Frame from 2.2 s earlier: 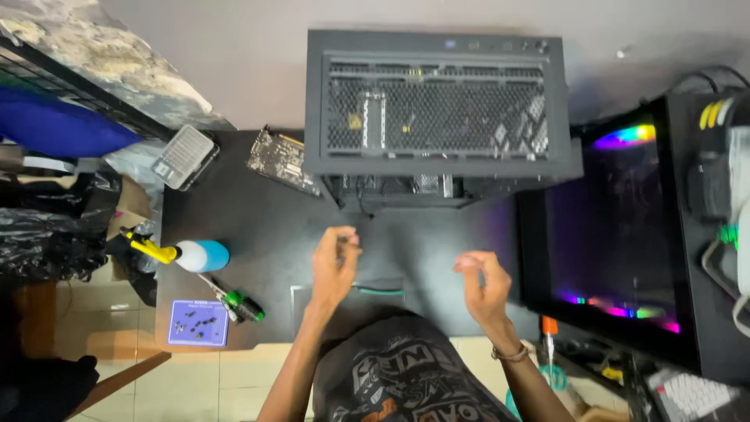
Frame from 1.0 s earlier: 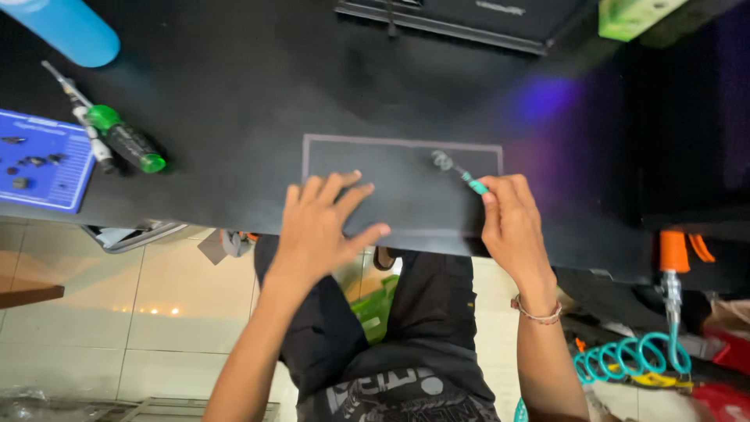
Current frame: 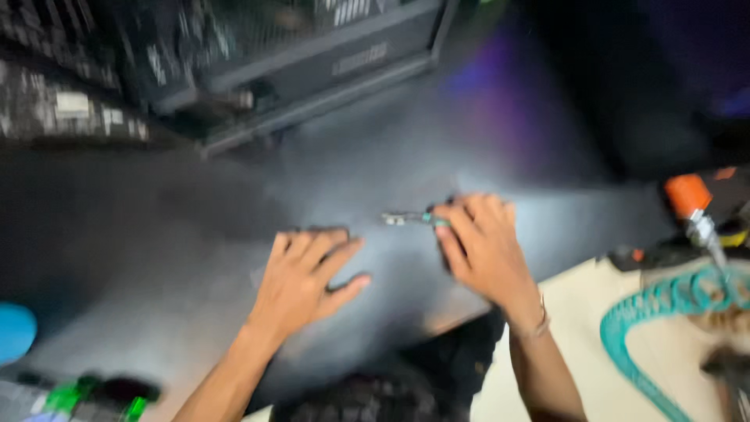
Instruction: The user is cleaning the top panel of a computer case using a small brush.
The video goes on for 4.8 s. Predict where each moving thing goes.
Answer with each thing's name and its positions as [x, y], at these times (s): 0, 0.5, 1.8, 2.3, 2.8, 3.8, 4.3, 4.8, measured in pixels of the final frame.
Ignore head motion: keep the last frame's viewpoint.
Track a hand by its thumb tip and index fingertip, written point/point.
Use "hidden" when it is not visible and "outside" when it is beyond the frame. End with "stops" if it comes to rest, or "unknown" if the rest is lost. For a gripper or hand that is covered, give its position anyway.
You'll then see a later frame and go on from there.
rectangular mesh dust filter: [373, 278] [363, 270] [360, 282] [355, 283] [336, 289] [329, 289] [320, 272] [330, 266]
teal and grey toothbrush: [436, 219] [440, 235] [445, 240] [441, 238] [408, 260] [400, 251] [412, 226] [411, 216]
left hand: [367, 280]/[360, 247] [351, 278]/[341, 253] [346, 280]/[348, 264] [347, 297]/[342, 260] [336, 312]/[320, 268] [330, 324]/[303, 264] [358, 296]/[327, 234] [367, 296]/[337, 227]
right hand: [436, 231]/[435, 217] [431, 247]/[447, 232] [427, 247]/[450, 241] [434, 240]/[443, 231] [437, 264]/[412, 243] [445, 287]/[413, 242] [470, 235]/[422, 212] [459, 237]/[409, 212]

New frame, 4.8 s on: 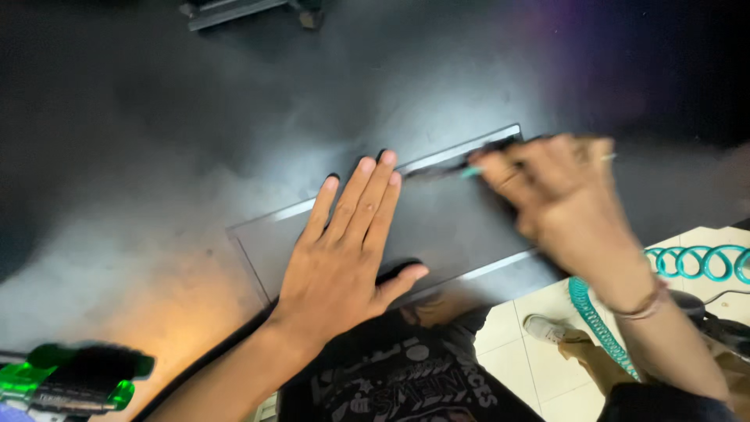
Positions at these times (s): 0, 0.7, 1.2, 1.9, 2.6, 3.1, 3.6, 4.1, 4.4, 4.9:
rectangular mesh dust filter: [390, 230] [387, 231] [385, 229] [350, 244] [354, 233] [353, 241] stops
teal and grey toothbrush: [498, 168] [507, 220] [528, 198] [550, 180] [464, 232] [522, 211] [554, 158] [498, 174] [539, 122] [480, 162]
left hand: [428, 266]/[396, 173] [430, 282]/[396, 171] [429, 280]/[391, 170] [411, 271]/[323, 187] [424, 269]/[379, 159] [422, 277]/[381, 168] [420, 277]/[378, 170] [420, 279]/[379, 169] stops
right hand: [530, 194]/[480, 158] [502, 219]/[479, 210] [525, 197]/[516, 220] [561, 187]/[543, 160] [449, 220]/[478, 268] [537, 230]/[518, 209] [576, 190]/[534, 156] [523, 186]/[479, 169] [566, 142]/[518, 113] [502, 173]/[456, 159]

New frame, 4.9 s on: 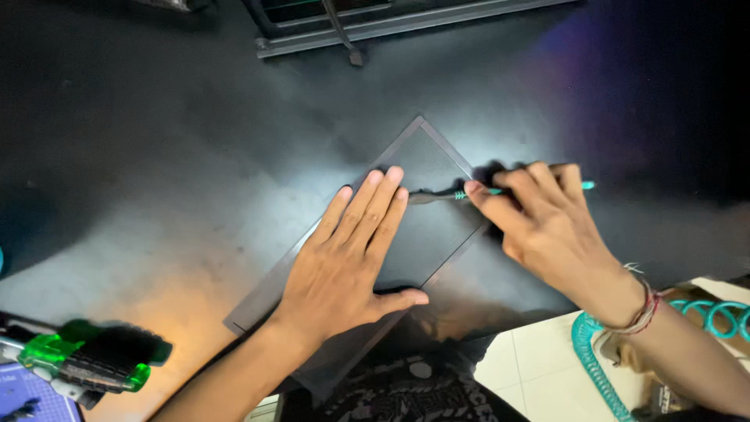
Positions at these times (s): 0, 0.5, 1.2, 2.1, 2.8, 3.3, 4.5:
rectangular mesh dust filter: [369, 258] [369, 256] [367, 257] [357, 280] [422, 284] [421, 284] [406, 295]
teal and grey toothbrush: [495, 192] [516, 127] [459, 179] [495, 162] [566, 228] [486, 234] [400, 257]
left hand: [436, 299]/[405, 189] [435, 297]/[391, 189] [430, 303]/[388, 187] [397, 318]/[344, 205] [369, 353]/[341, 297] [345, 342]/[319, 298] [335, 350]/[286, 312]
right hand: [514, 204]/[473, 187] [537, 152]/[494, 121] [480, 201]/[436, 173] [511, 189]/[478, 157] [577, 240]/[566, 223] [507, 268]/[467, 229] [422, 276]/[378, 251]

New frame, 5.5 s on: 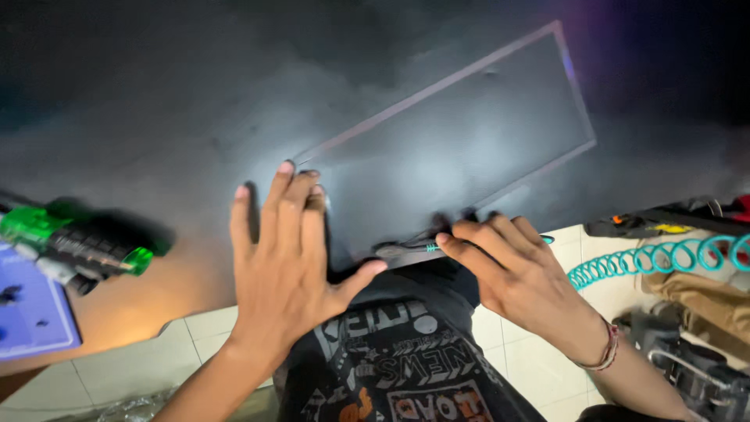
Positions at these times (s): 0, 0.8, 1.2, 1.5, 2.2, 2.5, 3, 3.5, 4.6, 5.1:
rectangular mesh dust filter: [443, 152] [466, 139] [458, 135] [462, 128] [468, 128] [457, 132] [462, 139] [456, 136] [470, 153] [462, 148]
teal and grey toothbrush: [459, 245] [556, 208] [605, 186] [625, 173] [559, 123] [580, 70] [534, 123] [504, 130] [588, 166] [578, 196]
left hand: [386, 261]/[316, 204] [453, 222]/[455, 191] [449, 217]/[449, 187] [452, 215]/[453, 179] [442, 214]/[424, 122] [439, 213]/[417, 128] [438, 220]/[422, 134] [436, 218]/[417, 134] [382, 248]/[378, 145] [382, 269]/[354, 165]
right hand: [476, 248]/[442, 237] [574, 226]/[544, 201] [628, 209]/[596, 175] [645, 201]/[613, 164] [566, 153]/[541, 136] [588, 106]/[561, 65] [525, 132]/[512, 126] [510, 132]/[489, 125] [603, 187]/[585, 162] [604, 227]/[576, 210]

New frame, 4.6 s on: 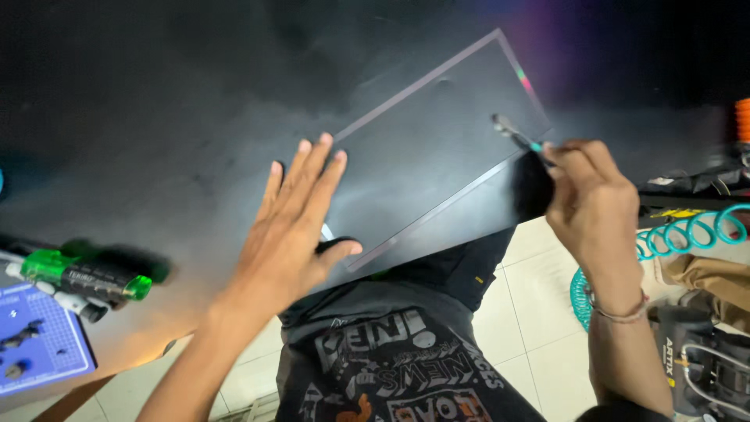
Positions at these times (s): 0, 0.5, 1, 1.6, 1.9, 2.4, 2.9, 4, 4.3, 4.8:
rectangular mesh dust filter: [425, 152] [420, 150] [423, 148] [421, 146] [417, 148] [371, 162] [366, 161] [373, 162] stops
teal and grey toothbrush: [548, 154] [540, 182] [453, 217] [503, 148] [468, 184] [480, 187] [480, 157] [474, 150] [504, 160] [520, 142]
left hand: [360, 249]/[340, 155] [363, 270]/[325, 176] [366, 270]/[324, 177] [366, 271]/[324, 176] [352, 264]/[320, 168] [419, 221]/[384, 116] [414, 231]/[378, 117] [415, 227]/[381, 116] [415, 228]/[380, 119] [416, 226]/[373, 112]
right hand: [566, 172]/[544, 150] [570, 208]/[539, 195] [473, 267]/[453, 238] [515, 165]/[512, 177] [499, 196]/[457, 181] [519, 191]/[460, 190] [505, 194]/[465, 169] [487, 159]/[451, 147] [528, 165]/[483, 155] [547, 149]/[501, 134]

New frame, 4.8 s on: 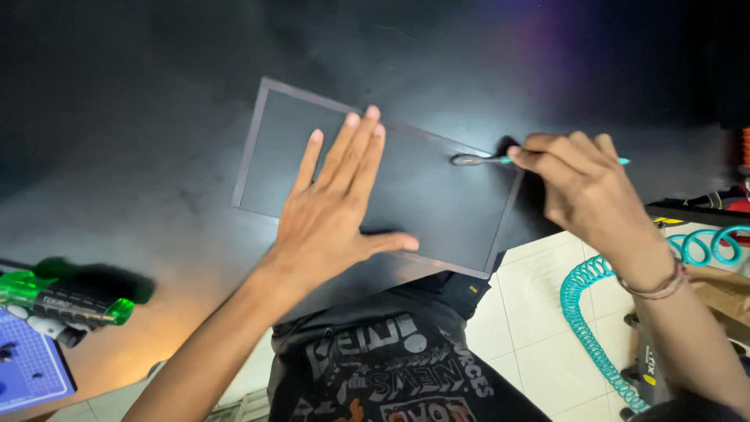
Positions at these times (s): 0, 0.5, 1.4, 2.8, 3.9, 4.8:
teal and grey toothbrush: [531, 161] [474, 153] [413, 130] [408, 114] [331, 138] [347, 210]
left hand: [419, 247]/[378, 128] [371, 241]/[310, 117] [365, 241]/[298, 108] [372, 222]/[291, 184] [360, 225]/[285, 184] [261, 227]/[273, 178]
right hand: [558, 169]/[511, 153] [479, 177]/[444, 164] [425, 144]/[391, 139] [433, 118]/[395, 108] [360, 140]/[315, 130] [372, 207]/[336, 199]

